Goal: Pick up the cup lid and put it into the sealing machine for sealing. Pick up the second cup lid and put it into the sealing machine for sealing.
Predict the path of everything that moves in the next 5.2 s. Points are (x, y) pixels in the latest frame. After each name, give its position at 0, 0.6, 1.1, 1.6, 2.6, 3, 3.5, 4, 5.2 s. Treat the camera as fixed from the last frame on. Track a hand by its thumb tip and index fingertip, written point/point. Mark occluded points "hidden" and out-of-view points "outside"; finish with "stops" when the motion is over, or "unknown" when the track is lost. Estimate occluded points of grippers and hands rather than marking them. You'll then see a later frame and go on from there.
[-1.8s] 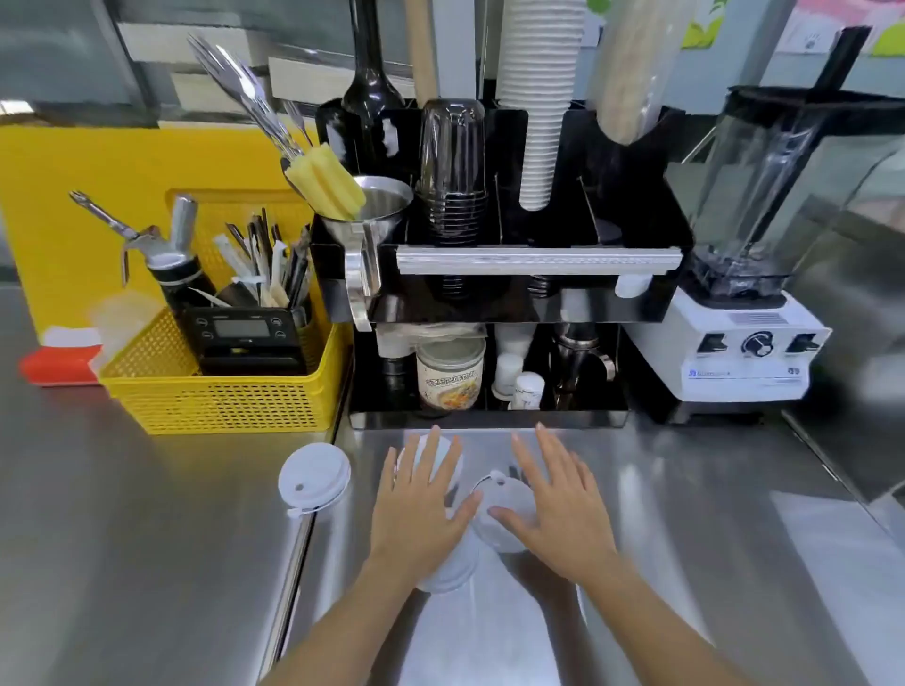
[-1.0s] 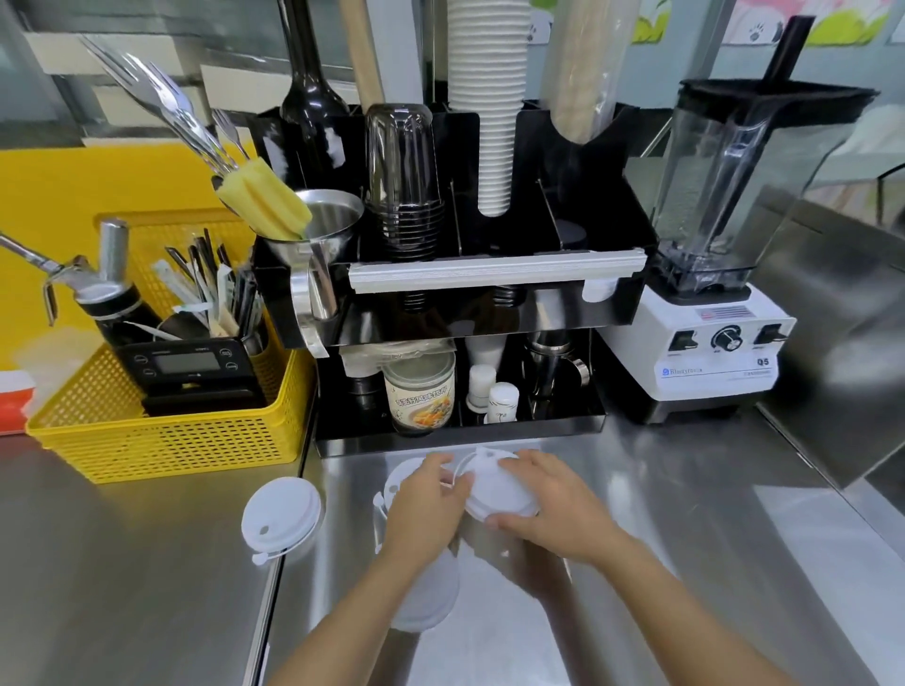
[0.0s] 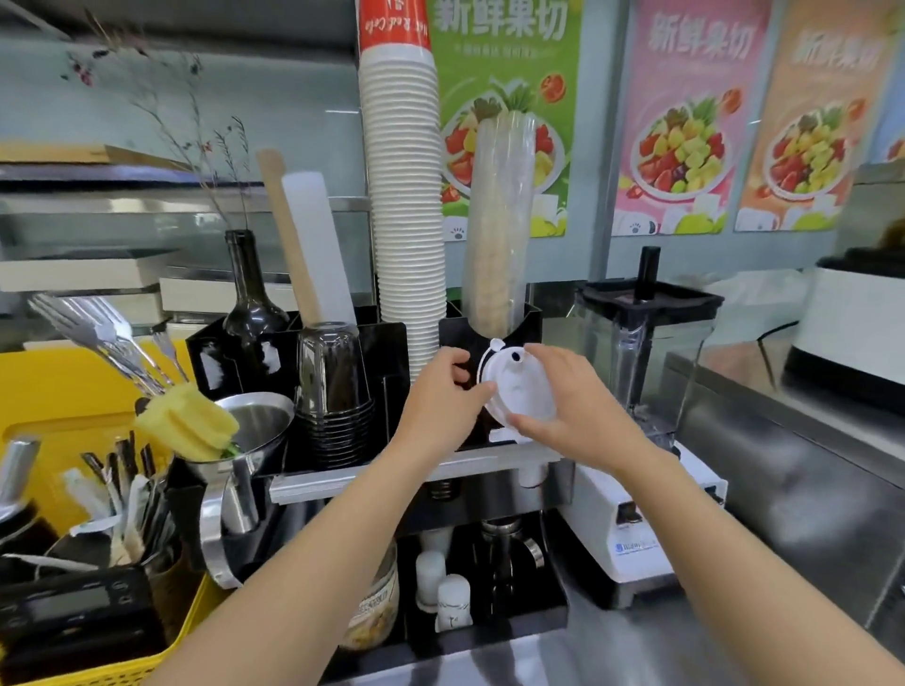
white plastic cup lid: (518, 386) (519, 405) (511, 424) (514, 435) (519, 462) (519, 462) (519, 462) hidden hidden
white plastic cup lid: outside outside outside outside outside outside outside (498, 461) (514, 422)
left hand: (492, 374)/(472, 347) (503, 395)/(504, 393) (495, 420)/(496, 421) (500, 418)/(495, 425) outside/(328, 621) outside outside (479, 453)/(475, 430) (497, 414)/(499, 423)
right hand: (503, 412)/(519, 342) (508, 426)/(503, 392) (520, 438)/(509, 433) (519, 431)/(524, 437) outside/(401, 607) outside outside (483, 497)/(496, 408) (519, 427)/(521, 430)

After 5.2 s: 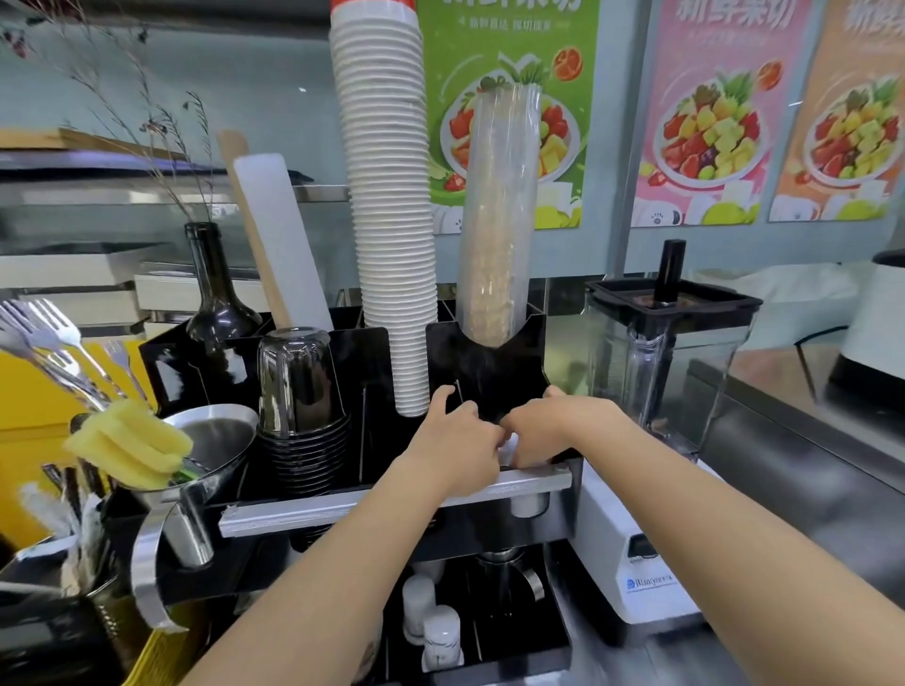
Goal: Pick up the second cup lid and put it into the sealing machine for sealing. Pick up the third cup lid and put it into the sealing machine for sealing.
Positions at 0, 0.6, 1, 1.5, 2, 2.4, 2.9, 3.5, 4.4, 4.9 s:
white plastic cup lid: (508, 447) (510, 451) (512, 459) (514, 468) (514, 468) (514, 468) (514, 468) hidden hidden hidden
white plastic cup lid: outside outside outside outside outside outside (428, 535) (524, 409) (510, 449) (515, 449)
left hand: (489, 436)/(493, 444) (493, 440)/(494, 445) (445, 520)/(437, 461) outside outside outside (403, 514)/(411, 490) (486, 403)/(494, 382) (497, 437)/(486, 454) (498, 435)/(479, 466)
right hand: (515, 451)/(518, 453) (507, 450)/(503, 447) (469, 520)/(470, 442) outside outside outside/(335, 668) (414, 601)/(415, 477) (506, 432)/(530, 391) (508, 451)/(512, 450) (512, 450)/(504, 446)

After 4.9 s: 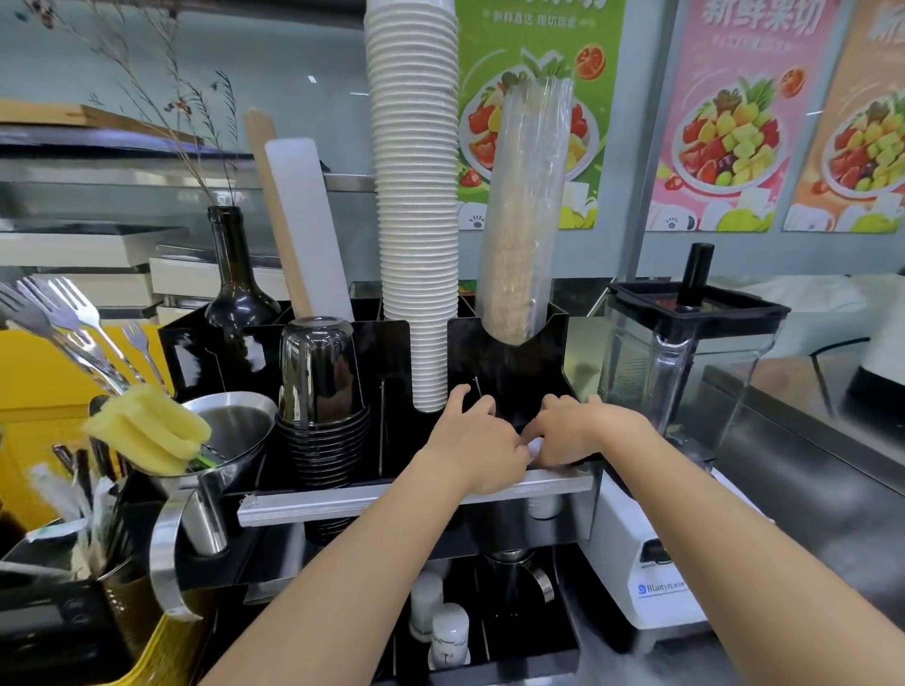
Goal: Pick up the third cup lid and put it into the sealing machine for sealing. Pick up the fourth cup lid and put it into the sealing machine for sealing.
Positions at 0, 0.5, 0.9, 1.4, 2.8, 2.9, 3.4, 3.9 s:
white plastic cup lid: (533, 448) (532, 468) (532, 468) (532, 468) (532, 468) (532, 468) hidden hidden
white plastic cup lid: outside outside outside outside (402, 677) (451, 594) (522, 417) (521, 436)
left hand: (518, 433)/(496, 464) (517, 452)/(508, 394) (231, 622)/(241, 522) outside (379, 609)/(389, 575) (399, 551)/(403, 514) (497, 433)/(513, 423) (522, 449)/(502, 472)
right hand: (529, 450)/(520, 445) (513, 424)/(523, 370) (279, 646)/(312, 503) outside outside/(378, 585) (418, 656)/(443, 517) (502, 426)/(542, 407) (524, 453)/(524, 451)

